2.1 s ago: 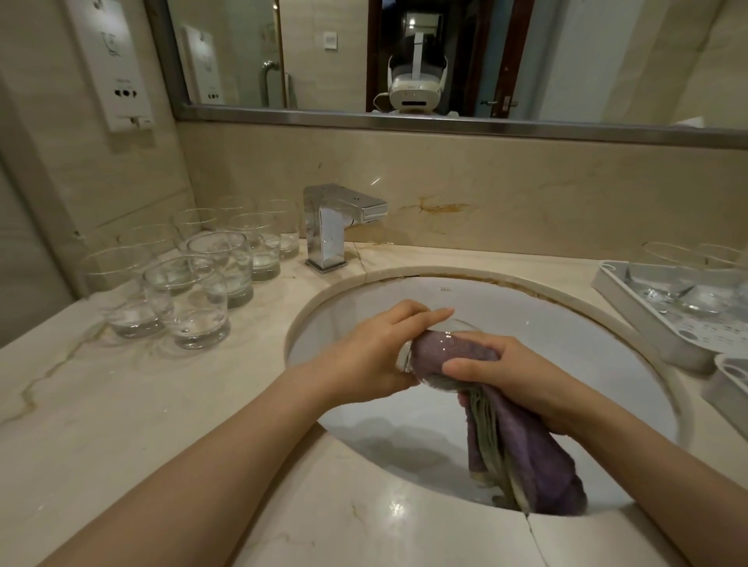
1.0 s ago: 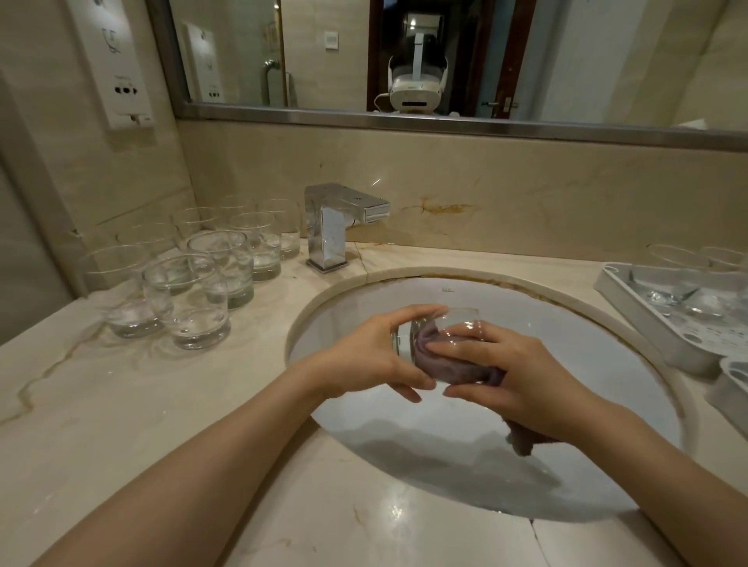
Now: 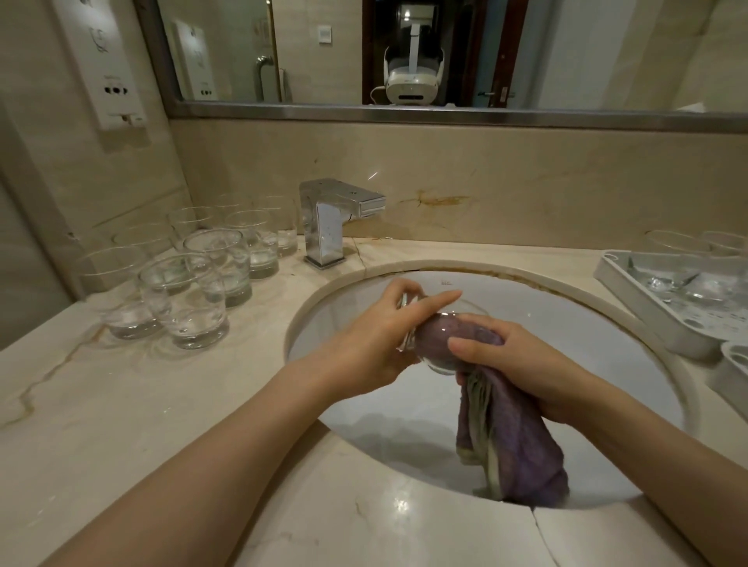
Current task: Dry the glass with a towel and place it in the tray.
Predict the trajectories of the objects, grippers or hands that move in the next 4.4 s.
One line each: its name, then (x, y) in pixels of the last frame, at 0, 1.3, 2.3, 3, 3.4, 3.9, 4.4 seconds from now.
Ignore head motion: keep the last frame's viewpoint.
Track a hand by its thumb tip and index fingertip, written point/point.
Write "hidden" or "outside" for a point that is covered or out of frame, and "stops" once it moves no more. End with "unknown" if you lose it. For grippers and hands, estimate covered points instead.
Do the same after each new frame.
purple towel: (505, 421) (509, 418) (517, 423) (512, 420) (523, 426) (506, 419) (505, 421)
left hand: (420, 354)/(457, 284) (431, 369)/(455, 289) (429, 363)/(456, 292) (421, 355)/(457, 290) (431, 380)/(445, 309) (430, 369)/(450, 284) (428, 358)/(460, 298)
right hand: (446, 344)/(427, 321) (428, 365)/(423, 327) (439, 358)/(432, 324) (444, 362)/(427, 326) (439, 382)/(421, 332) (435, 366)/(430, 320) (435, 360)/(431, 326)

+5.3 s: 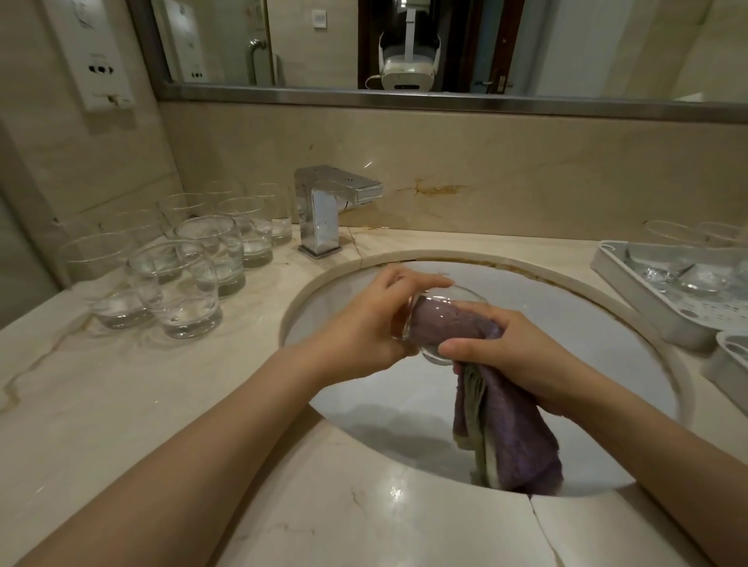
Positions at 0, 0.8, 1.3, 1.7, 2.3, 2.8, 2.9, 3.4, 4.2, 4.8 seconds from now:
purple towel: (503, 409) (516, 414) (517, 414) (455, 347) (505, 419) (517, 421) (516, 421) (524, 418) (556, 341) outside
clear drinking glass: (442, 323) (441, 321) (444, 325) (434, 324) (428, 322) (440, 333) (440, 334) (433, 324) (419, 276) outside
left hand: (422, 349)/(456, 281) (435, 357)/(453, 275) (429, 357)/(453, 275) (429, 361)/(448, 280) (427, 359)/(451, 275) (434, 369)/(460, 284) (431, 369)/(458, 287) (432, 369)/(451, 280) (439, 317)/(417, 235) outside
right hand: (431, 356)/(425, 311) (436, 356)/(430, 312) (434, 360)/(427, 319) (445, 366)/(417, 324) (429, 367)/(409, 325) (431, 371)/(419, 327) (435, 372)/(417, 324) (448, 365)/(412, 323) (515, 276)/(515, 232) outside

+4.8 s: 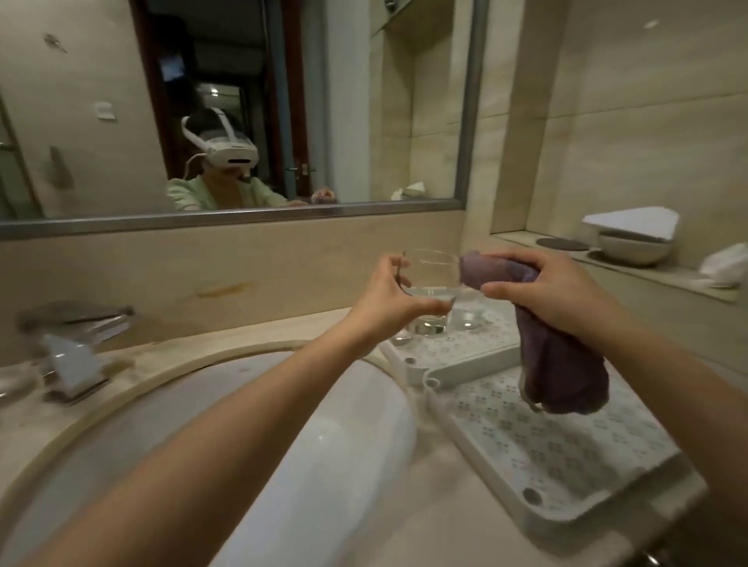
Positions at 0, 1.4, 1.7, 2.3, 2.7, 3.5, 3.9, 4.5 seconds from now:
purple towel: (552, 348) (527, 373) (352, 419) outside (41, 493) (226, 414) (257, 466) (215, 419)
clear drinking glass: (429, 290) hidden (501, 316) stops
clear drinking glass: outside outside outside outside outside (194, 413) (215, 421) (186, 418)
left hand: (451, 306)/(413, 263) (381, 343)/(381, 308) (170, 423)/(162, 368) outside outside (169, 372)/(207, 382) (221, 380)/(219, 390) (174, 380)/(193, 386)
right hand: (481, 289)/(474, 256) (452, 318)/(442, 284) (254, 371)/(236, 336) outside outside (203, 415)/(211, 367) (241, 367)/(236, 365) (188, 406)/(204, 366)

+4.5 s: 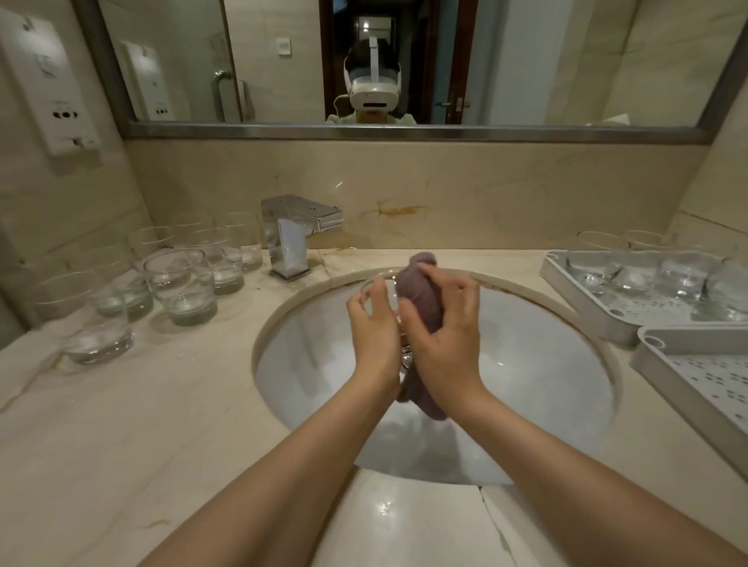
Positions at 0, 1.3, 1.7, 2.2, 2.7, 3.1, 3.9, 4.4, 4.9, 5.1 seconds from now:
purple towel: (421, 316) (455, 369) (440, 348) (450, 364) (452, 378) (436, 324) (445, 362) (453, 368) (427, 324) (455, 369)
clear drinking glass: (388, 310) (436, 313) (420, 306) (425, 296) (444, 313) (407, 304) (411, 296) (436, 307) (395, 304) (438, 308)
left hand: (379, 275)/(384, 288) (464, 298)/(406, 269) (412, 284)/(406, 286) (429, 275)/(400, 271) (448, 284)/(426, 285) (402, 279)/(393, 287) (409, 270)/(393, 280) (433, 285)/(418, 288) (383, 280)/(385, 290) (423, 283)/(414, 280)
right hand: (400, 298)/(414, 266) (477, 272)/(472, 270) (439, 280)/(452, 261) (460, 268)/(464, 264) (469, 278)/(459, 285) (414, 291)/(427, 262) (438, 276)/(445, 258) (468, 274)/(457, 277) (407, 295)/(421, 265) (468, 269)/(461, 267)

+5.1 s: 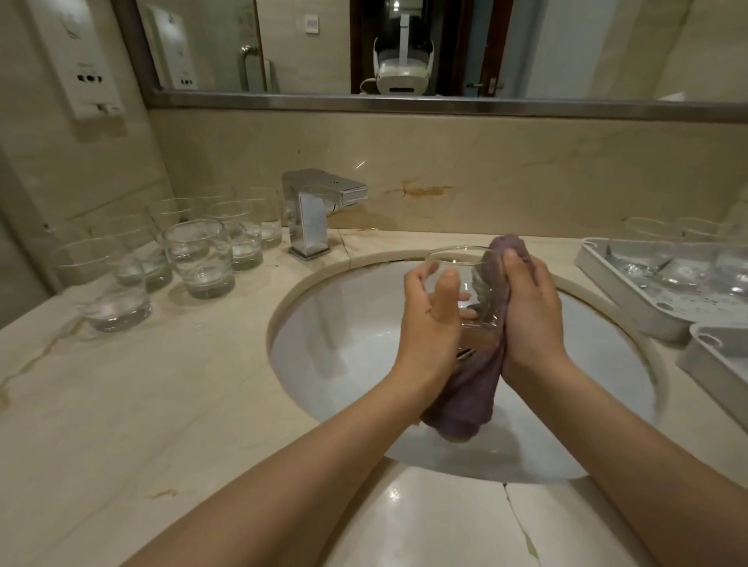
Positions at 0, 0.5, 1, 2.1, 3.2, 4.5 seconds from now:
purple towel: (482, 357) (453, 308) (486, 364) (470, 353) (445, 295) (494, 336)
clear drinking glass: (463, 295) (415, 282) (473, 297) (450, 283) (415, 277) (465, 277)
left hand: (453, 262)/(442, 260) (409, 249)/(406, 260) (508, 274)/(457, 255) (464, 264)/(423, 253) (418, 247)/(424, 262) (497, 303)/(455, 265)
right hand: (502, 250)/(494, 248) (434, 273)/(451, 240) (513, 253)/(489, 259) (494, 259)/(484, 252) (429, 283)/(449, 232) (503, 244)/(498, 236)

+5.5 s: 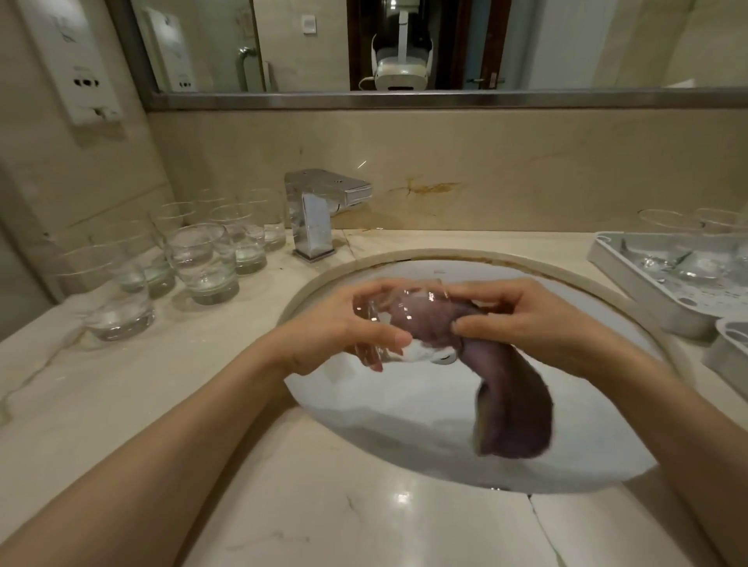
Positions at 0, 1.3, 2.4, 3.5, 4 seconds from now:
purple towel: (503, 374) (490, 408) (480, 422) (437, 356) (472, 411)
clear drinking glass: (409, 324) (416, 335) (415, 344) (407, 332) (419, 327)
left hand: (411, 346)/(430, 290) (403, 375)/(426, 283) (401, 378)/(423, 294) (401, 375)/(425, 284) (400, 359)/(430, 286)
right hand: (445, 325)/(428, 291) (414, 379)/(388, 342) (406, 391)/(385, 349) (420, 376)/(385, 340) (408, 375)/(390, 336)

